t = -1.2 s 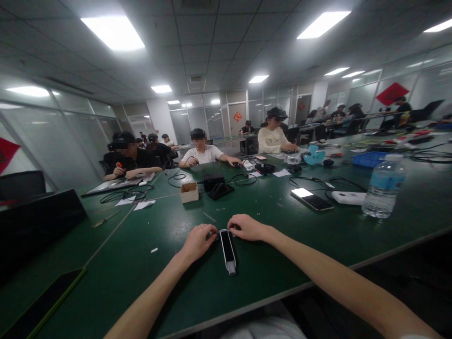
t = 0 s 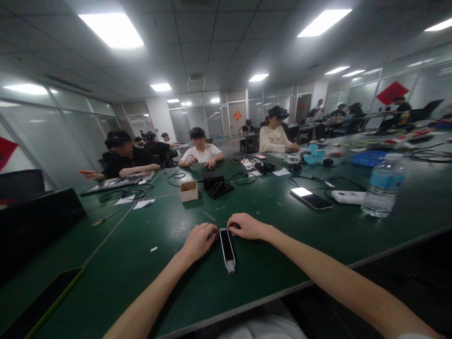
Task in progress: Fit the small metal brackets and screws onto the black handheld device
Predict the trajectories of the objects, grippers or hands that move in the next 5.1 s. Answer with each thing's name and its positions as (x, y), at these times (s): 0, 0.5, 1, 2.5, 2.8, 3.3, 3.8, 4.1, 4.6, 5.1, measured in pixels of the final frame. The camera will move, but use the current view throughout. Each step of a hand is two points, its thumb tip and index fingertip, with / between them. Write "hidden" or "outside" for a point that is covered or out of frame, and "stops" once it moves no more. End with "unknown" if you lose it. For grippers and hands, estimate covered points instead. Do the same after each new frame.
small silver screw: hidden hidden hidden (241, 226) (231, 226) hidden hidden hidden hidden hidden
right hand: (230, 230)/(229, 230) (230, 230)/(229, 230) (229, 229)/(227, 230) (242, 224)/(239, 221) (233, 228)/(232, 227) (232, 231)/(231, 230) stops

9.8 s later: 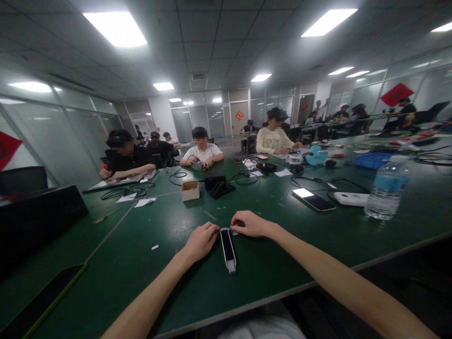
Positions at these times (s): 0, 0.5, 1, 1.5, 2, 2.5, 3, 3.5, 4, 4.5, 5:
right hand: (232, 229)/(233, 229) (233, 229)/(233, 229) (247, 223)/(246, 226) (248, 226)/(245, 226) (230, 226)/(227, 226) (225, 231)/(224, 229) (234, 224)/(233, 224) (234, 229)/(234, 229) stops

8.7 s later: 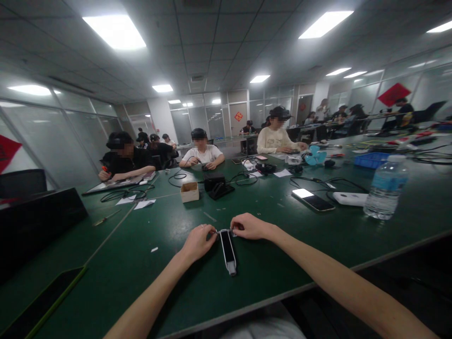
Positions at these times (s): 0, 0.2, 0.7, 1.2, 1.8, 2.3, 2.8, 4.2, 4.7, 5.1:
right hand: (234, 232)/(233, 231) (234, 232)/(232, 231) (234, 232)/(232, 231) (234, 232)/(233, 231) (234, 233)/(232, 231) (234, 233)/(232, 231) (234, 232)/(232, 231) (237, 224)/(236, 224) (260, 208)/(257, 208) (261, 215)/(258, 215)

